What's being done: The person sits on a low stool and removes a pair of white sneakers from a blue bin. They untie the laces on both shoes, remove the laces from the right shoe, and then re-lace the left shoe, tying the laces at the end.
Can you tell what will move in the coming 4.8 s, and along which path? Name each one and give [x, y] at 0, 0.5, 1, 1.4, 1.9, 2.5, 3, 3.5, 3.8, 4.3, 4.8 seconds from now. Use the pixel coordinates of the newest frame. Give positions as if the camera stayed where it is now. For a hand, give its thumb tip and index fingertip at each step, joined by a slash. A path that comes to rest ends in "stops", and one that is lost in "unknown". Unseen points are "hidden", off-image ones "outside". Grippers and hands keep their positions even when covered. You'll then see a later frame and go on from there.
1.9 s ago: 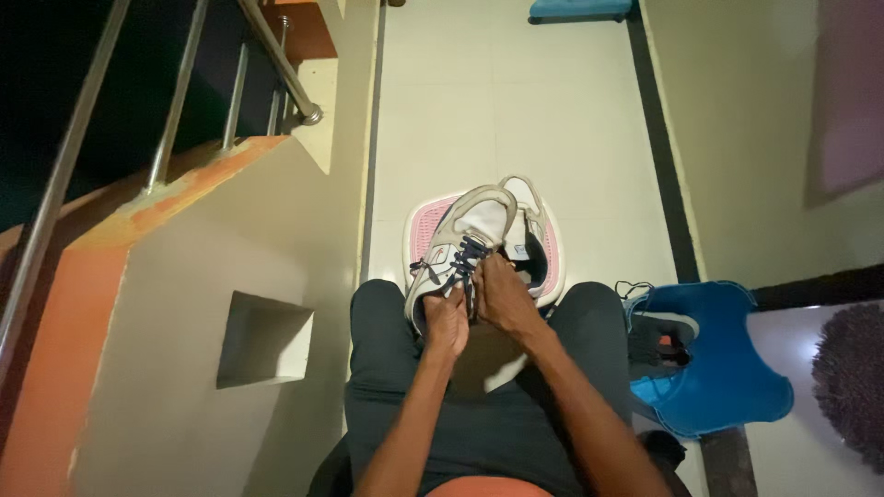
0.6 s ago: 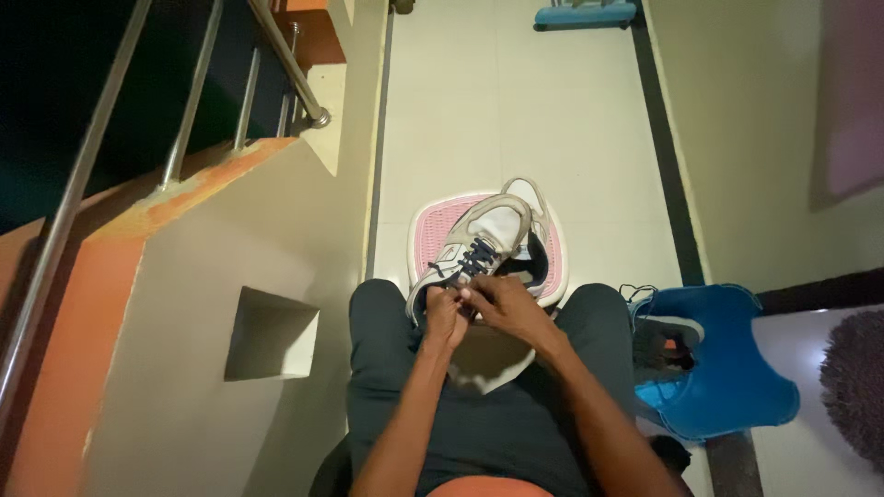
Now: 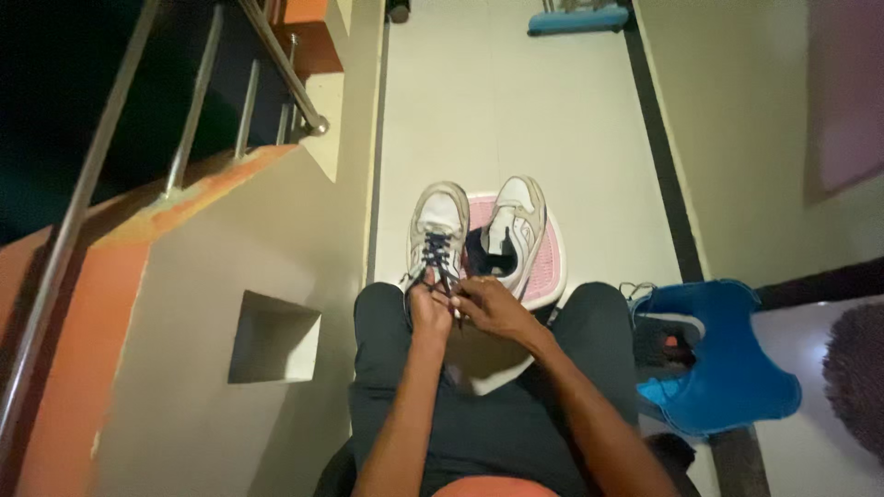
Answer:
white sneaker with navy laces: [437, 248] [451, 255] [461, 262] [464, 260] [464, 260] [457, 258] [460, 250] [464, 258] [465, 266] stops
white sneaker without laces: [508, 236] [508, 236] [508, 236] [508, 236] [508, 236] [508, 236] [520, 238] [532, 235] stops
navy shoelace: [437, 257] [452, 253] [464, 251] [466, 248] [465, 246] [464, 235] [458, 245] [460, 256] [463, 269] [466, 268] [473, 272]
left hand: [429, 271]/[440, 269] [440, 265]/[446, 265] [447, 287]/[431, 271] [439, 274]/[441, 261] [440, 270]/[441, 260] [477, 284]/[465, 274] [454, 279]/[453, 258] [445, 298]/[446, 276] [458, 316]/[462, 293] [466, 309]/[462, 289] [468, 311]/[467, 292]
right hand: [453, 301]/[458, 298] [462, 289]/[469, 287] [467, 285]/[474, 287] [480, 315]/[485, 321] [478, 342]/[480, 354] [477, 214]/[472, 191] [523, 302]/[514, 283] [496, 290]/[495, 277] [473, 289]/[477, 281] [473, 282]/[479, 281] [480, 286]/[487, 291]

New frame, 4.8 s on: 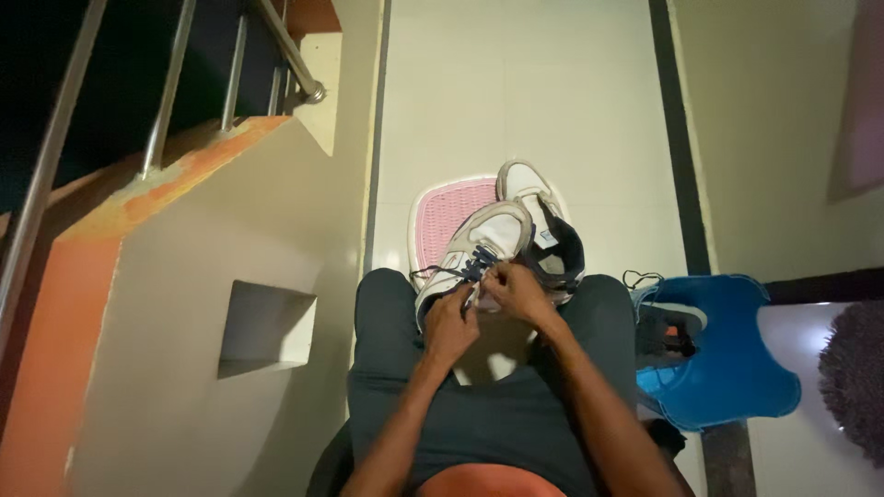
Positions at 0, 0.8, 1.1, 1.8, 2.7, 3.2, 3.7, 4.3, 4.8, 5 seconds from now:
left hand: [471, 306]/[470, 285] [462, 300]/[460, 284] [465, 301]/[463, 286] [466, 296]/[463, 281] [467, 291]/[464, 279] [468, 293]/[464, 278] [466, 295]/[466, 285] [473, 307]/[462, 287] [452, 284]/[454, 271] [452, 276]/[447, 258]
right hand: [484, 280]/[491, 284] [473, 300]/[480, 288] [475, 292]/[480, 279] [484, 293]/[490, 274] [475, 313]/[485, 271] [486, 301]/[488, 304] [497, 348]/[510, 344] [409, 369]/[395, 317] [480, 277]/[480, 269] [470, 274]/[470, 265]

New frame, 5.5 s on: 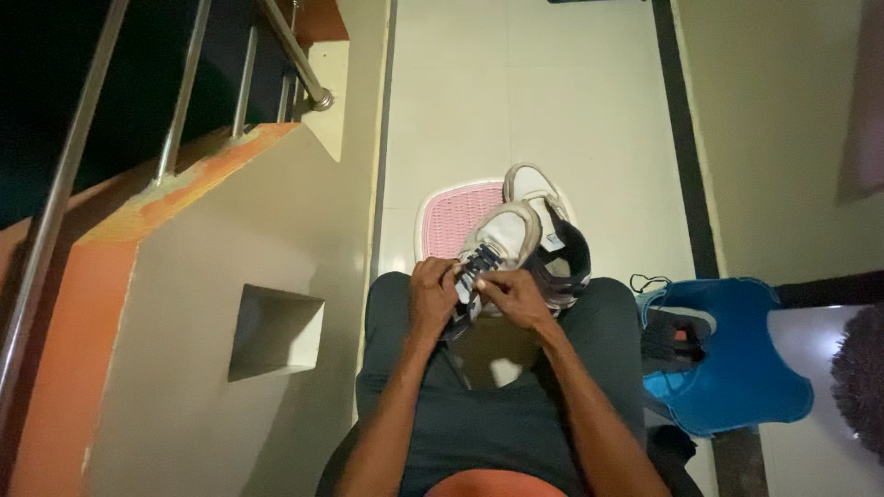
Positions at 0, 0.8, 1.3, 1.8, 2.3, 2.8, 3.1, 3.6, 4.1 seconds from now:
white sneaker with navy laces: [486, 260] [492, 266] [497, 256] [481, 251] [483, 250] [482, 260] [468, 253] [480, 253] [480, 250]
navy shoelace: [479, 262] [479, 272] [487, 257] [477, 253] [477, 252] [478, 261] [464, 245] [479, 253] [479, 251]
left hand: [452, 269]/[456, 263] [453, 263]/[455, 258] [460, 273]/[463, 262] [446, 262]/[448, 253] [454, 273]/[456, 262] [449, 265]/[452, 259] [438, 256]/[437, 249] [451, 262]/[453, 254] [441, 290]/[421, 263]
right hand: [479, 285]/[476, 286] [481, 317]/[476, 315] [472, 287]/[477, 272] [487, 345]/[491, 338] [462, 288]/[466, 270] [478, 334]/[477, 334] [517, 391]/[514, 392] [483, 335]/[466, 319] [449, 299]/[443, 278]

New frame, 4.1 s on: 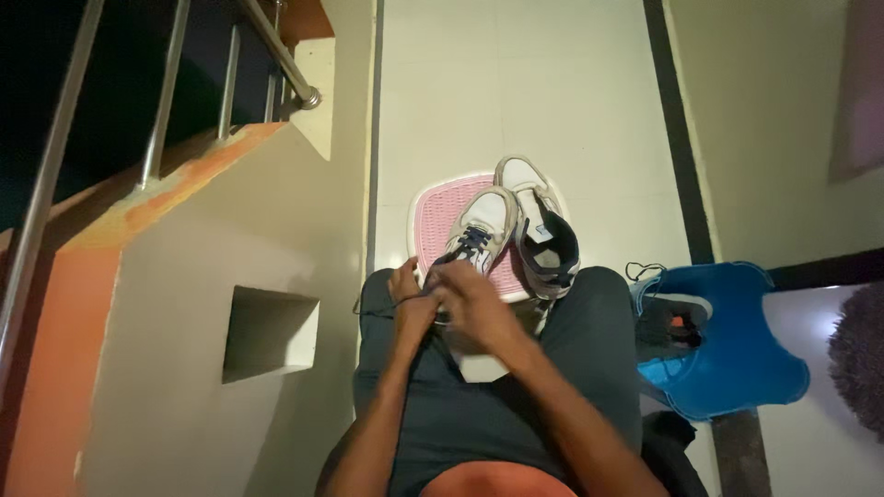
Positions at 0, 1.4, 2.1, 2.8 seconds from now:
left hand: [435, 285]/[414, 260] [469, 279]/[466, 274] [469, 286]/[468, 272] [471, 292]/[465, 275]
right hand: [442, 293]/[435, 272] [484, 259]/[483, 267] [493, 288]/[498, 292] [485, 280]/[487, 272]

